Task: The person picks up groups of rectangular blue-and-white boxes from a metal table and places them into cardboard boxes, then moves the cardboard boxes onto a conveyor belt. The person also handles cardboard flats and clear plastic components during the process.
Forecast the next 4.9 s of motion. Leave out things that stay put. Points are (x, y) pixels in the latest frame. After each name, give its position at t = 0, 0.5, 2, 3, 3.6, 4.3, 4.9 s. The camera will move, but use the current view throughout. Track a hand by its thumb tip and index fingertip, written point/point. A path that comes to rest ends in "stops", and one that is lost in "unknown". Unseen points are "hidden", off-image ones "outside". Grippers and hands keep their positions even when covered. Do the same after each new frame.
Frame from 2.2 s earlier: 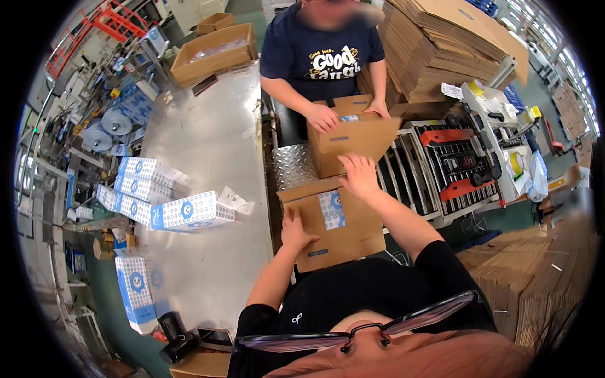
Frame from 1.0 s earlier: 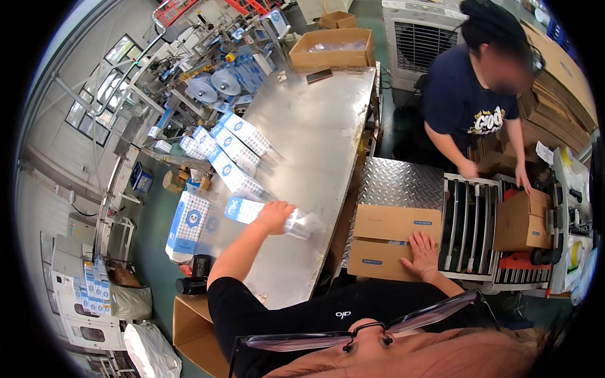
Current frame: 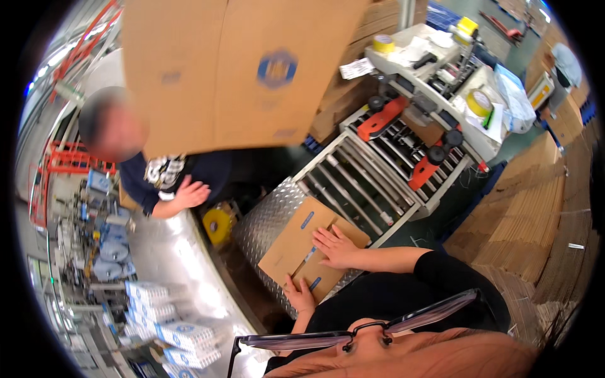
brown cardboard box: (310, 251) (385, 145) hidden hidden hidden hidden hidden
brown cardboard box: hidden hidden hidden (316, 284) (346, 267) (316, 256) (286, 288)
left hand: (305, 281)/(287, 275) (356, 196)/(338, 186) (337, 293)/(323, 267) (251, 314)/(242, 316) (334, 295)/(325, 275) (246, 310)/(257, 291) (251, 317)/(248, 317)
right hand: (322, 261)/(315, 238) (372, 171)/(372, 149) unknown

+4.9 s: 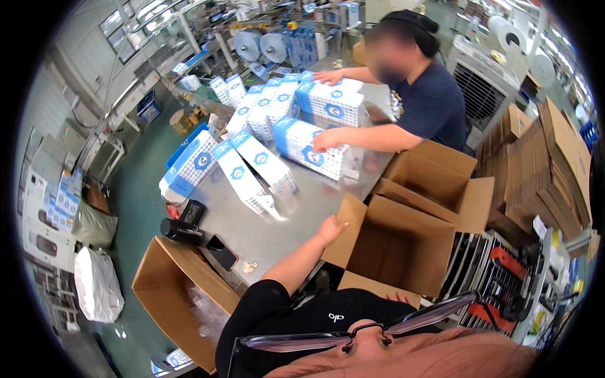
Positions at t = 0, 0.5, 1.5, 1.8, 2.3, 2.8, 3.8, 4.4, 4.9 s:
blue-and-white rectangular pack: (241, 177) (246, 173) (283, 188) (279, 233) (295, 172) (402, 254) (376, 246) (379, 251) hidden
blue-and-white rectangular pack: (265, 163) (265, 163) (303, 173) (298, 219) (349, 155) (405, 225) (403, 236) (398, 238) (393, 241)
blue-and-white rectangular pack: hidden (267, 106) (262, 162) (250, 239) (250, 190) (392, 275) (378, 263) stops
left hand: (350, 223)/(341, 217) (248, 165)/(239, 167) (268, 199)/(259, 175) (248, 232)/(255, 233) (274, 236)/(276, 208) (313, 244)/(315, 229) (367, 281)/(365, 278) (337, 276)/(342, 267) (243, 304)/(233, 300)
right hand: (389, 311)/(388, 299) (304, 184)/(309, 168) (290, 208)/(296, 186) (296, 231)/(301, 227) (345, 228)/(342, 195) (430, 242)/(431, 230) (382, 235)/(377, 218) (378, 248)/(387, 234) (370, 242)/(375, 232)

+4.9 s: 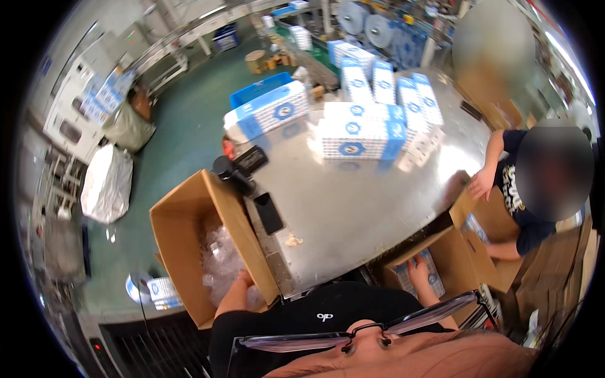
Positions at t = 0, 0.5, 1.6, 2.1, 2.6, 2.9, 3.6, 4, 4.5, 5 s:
clear plastic component: hidden (233, 273) (215, 268) (414, 269) hidden hidden hidden hidden hidden hidden
blue-and-white rectangular pack: (361, 145) (361, 145) (361, 145) (361, 145) (361, 145) (361, 145) (369, 212) (372, 220) (495, 221) (449, 271)
blue-and-white rectangular pack: (361, 127) (361, 127) (361, 127) (361, 127) (361, 127) (371, 126) (343, 203) (342, 217) (445, 206) (430, 281)
blue-and-white rectangular pack: (359, 111) (359, 111) (359, 111) (359, 111) (359, 111) (364, 106) (315, 191) (311, 217) (398, 208) (413, 296)
left hand: (256, 271)/(247, 263) (238, 263)/(240, 266) (212, 266)/(216, 263) (412, 270)/(416, 270) (377, 193)/(377, 187) (368, 125)/(365, 107) (323, 194)/(318, 178) (310, 211)/(313, 210) (389, 238)/(405, 225) (397, 295)/(400, 280)
right hand: (407, 262)/(414, 255) (407, 280)/(411, 270) (399, 297)/(406, 284) (383, 307)/(395, 294) (391, 304)/(397, 298) (404, 303)/(406, 299) (367, 221)/(376, 206) (369, 231)/(371, 218) (466, 286)/(492, 238) (420, 305)/(439, 278)

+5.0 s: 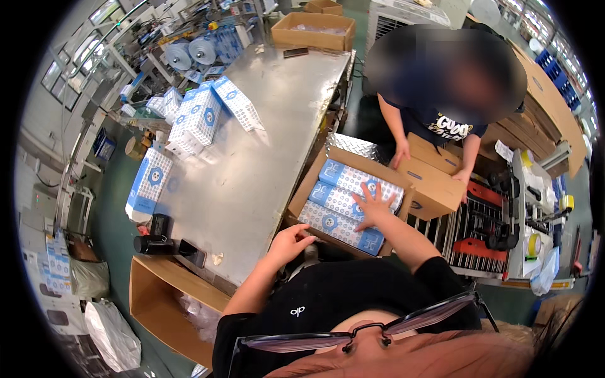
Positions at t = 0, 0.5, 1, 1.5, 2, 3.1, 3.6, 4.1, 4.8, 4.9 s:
brown cardboard box: (350, 203) (353, 205) (354, 209) (439, 200) (474, 207) (500, 224) (500, 224) hidden hidden hidden
brown cardboard box: hidden hidden hidden hidden hidden hidden hidden outside (374, 208) (377, 213)
left hand: (312, 238)/(307, 226) (314, 239)/(337, 212) (324, 214)/(320, 194) (396, 226)/(392, 195) (420, 225)/(421, 196) (346, 233)/(354, 224) (354, 229)/(360, 221) (386, 251)/(413, 211) (334, 168)/(326, 171) (334, 167)/(320, 166)
right hand: (359, 229)/(356, 195) (368, 224)/(370, 212) (356, 234)/(367, 213) (418, 214)/(430, 198) (450, 214)/(461, 202) (507, 304)/(524, 300) unknown

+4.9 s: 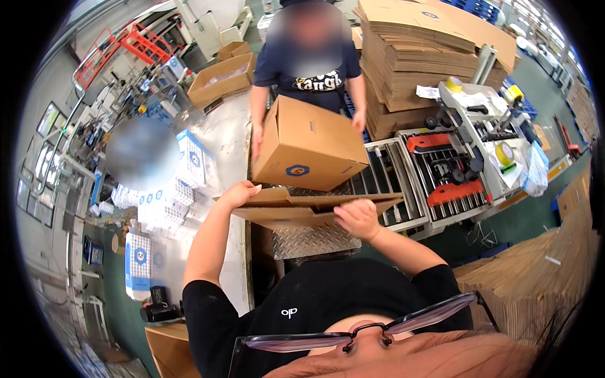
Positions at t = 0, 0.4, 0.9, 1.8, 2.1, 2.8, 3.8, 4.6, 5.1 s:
brown cardboard box: (307, 208) (330, 207) (345, 214) (335, 203) (296, 216) (296, 209) stops
blue-and-white rectangular pack: hidden hidden hidden hidden (157, 210) (157, 210) (181, 218) (168, 216) (250, 170)
blue-and-white rectangular pack: hidden hidden hidden hidden (152, 204) (152, 204) (171, 207) (171, 232) (261, 201)
blue-and-white rectangular pack: hidden hidden hidden hidden hidden (144, 201) (155, 201) (148, 261) (211, 228)
left hand: (258, 188)/(251, 193) (288, 256)/(286, 228) (328, 235)/(325, 217) (264, 218)/(269, 221) (253, 217)/(249, 215) (249, 222)/(248, 223) (173, 211)/(167, 210) (181, 283)/(173, 268) (245, 250)/(239, 235)
right hand: (337, 218)/(337, 209) (336, 239)/(347, 233) (373, 215)/(367, 199) (378, 200)/(375, 187) (333, 208)/(342, 186) (322, 256)/(319, 252) (207, 219)/(215, 211) (212, 247)/(204, 235) (292, 183)/(279, 157)

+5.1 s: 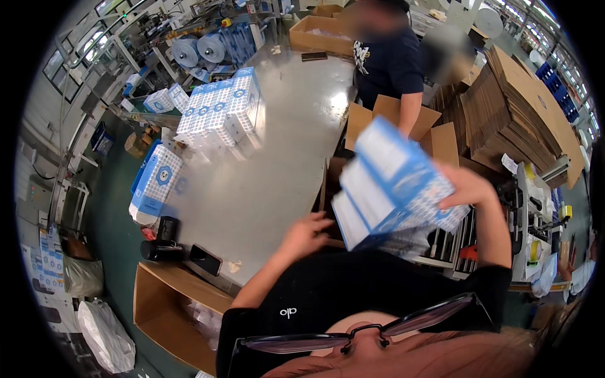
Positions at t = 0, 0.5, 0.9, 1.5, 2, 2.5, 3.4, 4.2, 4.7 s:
blue-and-white rectangular pack: (402, 170) (383, 186) (373, 198) (362, 208) stops
blue-and-white rectangular pack: (378, 198) (371, 205) (362, 215) (355, 221) (355, 221) (355, 221) (355, 221) (355, 221) hidden
blue-and-white rectangular pack: (357, 222) (369, 218) (350, 229) (350, 229) (350, 229) (350, 229) (350, 229) hidden hidden
blue-and-white rectangular pack: hidden hidden hidden hidden hidden (226, 144) (226, 144) (250, 170) (285, 174)
blue-and-white rectangular pack: hidden hidden hidden hidden hidden (210, 127) (210, 127) (249, 145) (269, 166)
blue-and-white rectangular pack: hidden hidden hidden hidden hidden hidden (165, 96) (165, 96) (195, 108)
left hand: (323, 235)/(321, 215) (276, 244)/(269, 239) (188, 297)/(183, 295) (242, 307)/(239, 305) (207, 315)/(209, 312) (211, 318)/(211, 315) (303, 203)/(301, 204) (258, 155)/(265, 159) (230, 102)/(220, 99)
right hand: (430, 205)/(419, 168) (367, 228)/(364, 196) (346, 221)/(349, 201) (346, 248)/(346, 242) (341, 245)/(342, 238) (339, 244)/(341, 237) (334, 249)/(341, 241) (309, 218)/(311, 198) (305, 197)/(319, 171)

